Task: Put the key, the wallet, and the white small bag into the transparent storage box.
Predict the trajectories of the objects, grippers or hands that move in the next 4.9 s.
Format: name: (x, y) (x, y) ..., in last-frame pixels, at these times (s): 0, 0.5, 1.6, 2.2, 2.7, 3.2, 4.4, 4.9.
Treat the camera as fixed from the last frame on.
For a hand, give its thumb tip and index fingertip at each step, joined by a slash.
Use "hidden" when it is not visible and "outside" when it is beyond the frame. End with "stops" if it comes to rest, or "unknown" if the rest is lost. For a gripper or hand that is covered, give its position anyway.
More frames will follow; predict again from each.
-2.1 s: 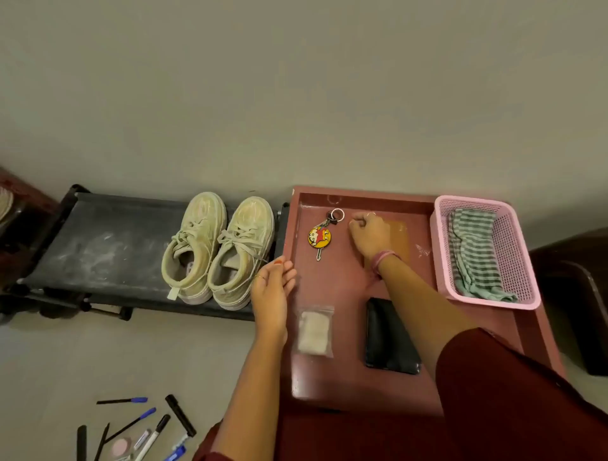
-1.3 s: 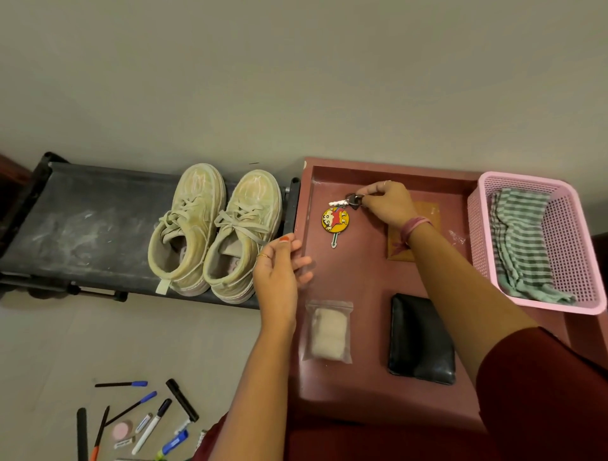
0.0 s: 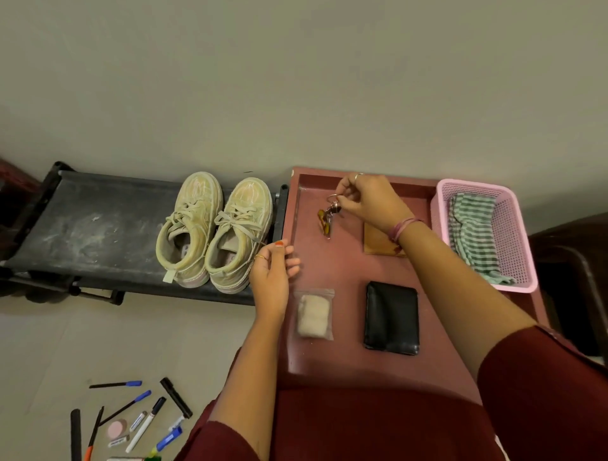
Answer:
keys with yellow cartoon keychain: (328, 218) (418, 201) outside outside outside outside hidden outside
left hand: (278, 246)/(287, 242) (295, 249)/(309, 243) outside outside outside outside (567, 305)/(553, 258) (403, 322)/(382, 293)
right hand: (342, 196)/(339, 194) (430, 156)/(436, 169) outside outside outside outside outside (449, 253)/(446, 244)

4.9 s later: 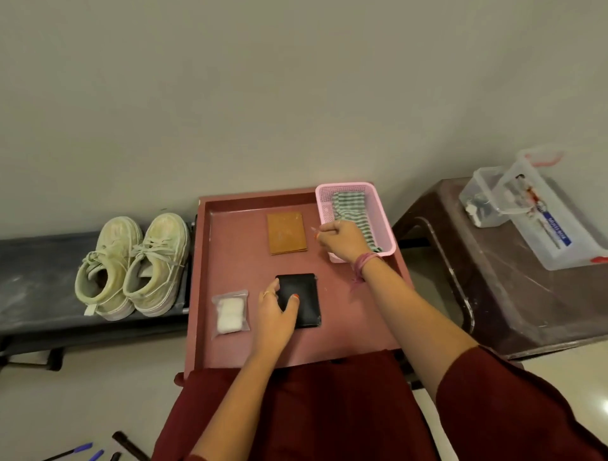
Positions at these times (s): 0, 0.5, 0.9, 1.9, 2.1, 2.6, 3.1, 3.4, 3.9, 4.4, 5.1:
black wallet: (298, 300) (298, 300) (296, 301) (318, 300) (344, 298) (402, 288) (588, 236) outside (558, 194) (557, 200) (564, 201)
tan brown wallet: (286, 232) (286, 232) (282, 234) (363, 283) (377, 287) (481, 259) (574, 234) outside hidden hidden hidden
left hand: (293, 296)/(278, 279) (280, 299)/(267, 286) (290, 302)/(272, 298) (302, 283)/(316, 285) (322, 278)/(337, 284) (376, 266)/(360, 246) (555, 222)/(533, 204) outside (584, 274)/(589, 238) (576, 278)/(590, 239) (406, 290)/(401, 271)
right hand: (318, 236)/(320, 231) (280, 241)/(310, 232) (290, 240)/(297, 237) (379, 296)/(378, 282) (386, 310)/(379, 294) (451, 309)/(428, 295) outside outside (571, 198)/(571, 201) (574, 204)/(571, 210) (504, 212)/(505, 201)

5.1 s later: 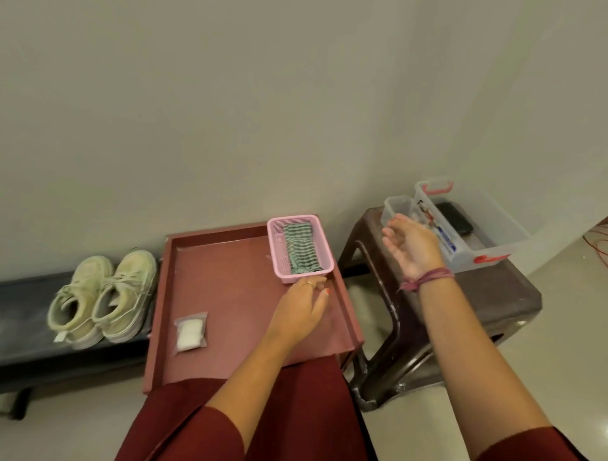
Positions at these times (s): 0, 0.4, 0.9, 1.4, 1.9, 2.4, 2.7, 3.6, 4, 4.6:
small white bag: (191, 333) (191, 333) (191, 333) (188, 334) (213, 317) (273, 310) (327, 301) (472, 234) (492, 219) (469, 243)
left hand: (321, 292)/(320, 278) (210, 318)/(213, 307) (164, 336)/(166, 325) (156, 340)/(158, 329) (199, 323)/(205, 319) (265, 320)/(263, 312) (315, 308)/(313, 304) (459, 236)/(450, 227) (460, 248)/(458, 231) (456, 258)/(460, 235)
right hand: (384, 225)/(385, 218) (267, 288)/(267, 279) (197, 327)/(206, 330) (187, 338)/(193, 336) (211, 321)/(212, 313) (284, 285)/(283, 281) (336, 278)/(330, 275) (479, 235)/(493, 215) (508, 222)/(506, 217) (476, 239)/(484, 236)

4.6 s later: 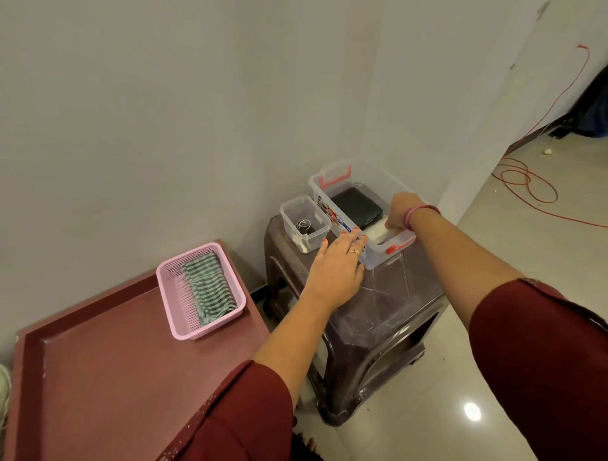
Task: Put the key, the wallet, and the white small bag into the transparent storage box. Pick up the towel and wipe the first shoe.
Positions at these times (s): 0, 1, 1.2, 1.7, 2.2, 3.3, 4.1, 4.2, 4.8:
green checked towel: (209, 287) (209, 287) (209, 287) (209, 287) (209, 287) (197, 281) outside outside outside
left hand: (365, 259)/(363, 229) (321, 274)/(314, 238) (270, 302)/(262, 264) (80, 413)/(72, 364) (26, 444)/(27, 423) (61, 431)/(64, 419) outside outside outside
right hand: (386, 224)/(393, 218) (371, 219)/(371, 228) (336, 232)/(334, 241) (199, 315)/(193, 328) (187, 330)/(191, 322) (198, 299)/(203, 296) outside/(78, 457) outside outside/(71, 450)

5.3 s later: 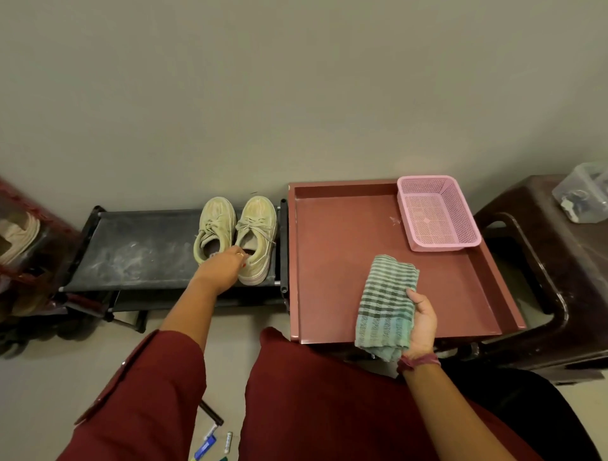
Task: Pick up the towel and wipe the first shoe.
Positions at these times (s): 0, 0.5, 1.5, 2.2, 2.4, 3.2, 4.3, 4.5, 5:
green checked towel: (387, 306) (394, 306) (477, 340) (429, 290) (461, 299) (448, 282) (471, 312) (425, 298) (447, 289)
cream sneaker: (256, 240) (254, 235) (389, 301) (392, 312) (405, 307) (419, 297) (417, 297) (418, 299) (421, 302)
left hand: (235, 265)/(245, 256) (232, 236)/(238, 234) (391, 274)/(397, 280) (397, 270)/(407, 285) (415, 271)/(419, 278) (451, 361)/(420, 252) (455, 343)/(427, 272) (459, 336)/(441, 280) (456, 312)/(449, 273)
right hand: (402, 290)/(385, 281) (414, 291)/(393, 275) (490, 332)/(453, 305) (448, 328)/(422, 281) (462, 311)/(465, 327) (461, 295)/(437, 271) (468, 360)/(442, 326) (453, 339)/(429, 291) (434, 331)/(436, 288)

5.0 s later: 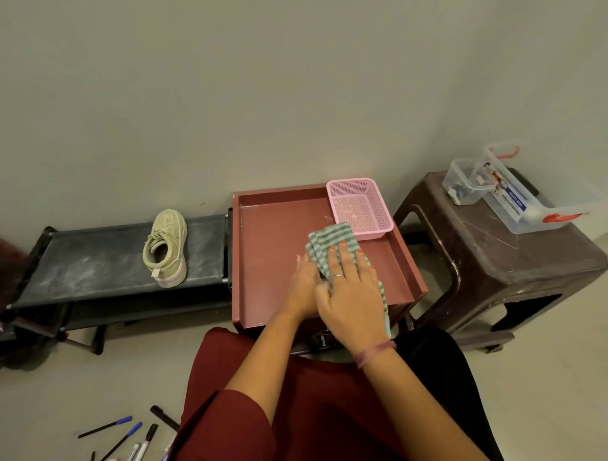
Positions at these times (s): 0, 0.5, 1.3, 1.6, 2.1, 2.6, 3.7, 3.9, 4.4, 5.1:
green checked towel: (337, 252) (348, 248) (347, 267) (361, 268) (327, 263) (322, 280) (270, 260) (276, 270) (253, 275) (271, 264)
cream sneaker: (334, 273) (337, 276) (317, 280) (341, 283) (326, 289) (297, 268) (290, 269) (266, 277) (280, 269) (279, 271)
left hand: (346, 269)/(341, 241) (358, 284)/(350, 248) (362, 283)/(357, 259) (374, 308)/(350, 253) (355, 306)/(327, 256) (314, 308)/(286, 236) (295, 301)/(277, 257) (283, 309)/(249, 264) (273, 295)/(257, 274) (290, 303)/(260, 269)
right hand: (326, 282)/(332, 254) (348, 270)/(349, 248) (353, 291)/(351, 267) (375, 283)/(370, 263) (346, 277)/(334, 256) (325, 269)/(313, 272) (276, 275)/(270, 252) (280, 263)/(274, 249) (253, 295)/(247, 271) (272, 291)/(271, 255)

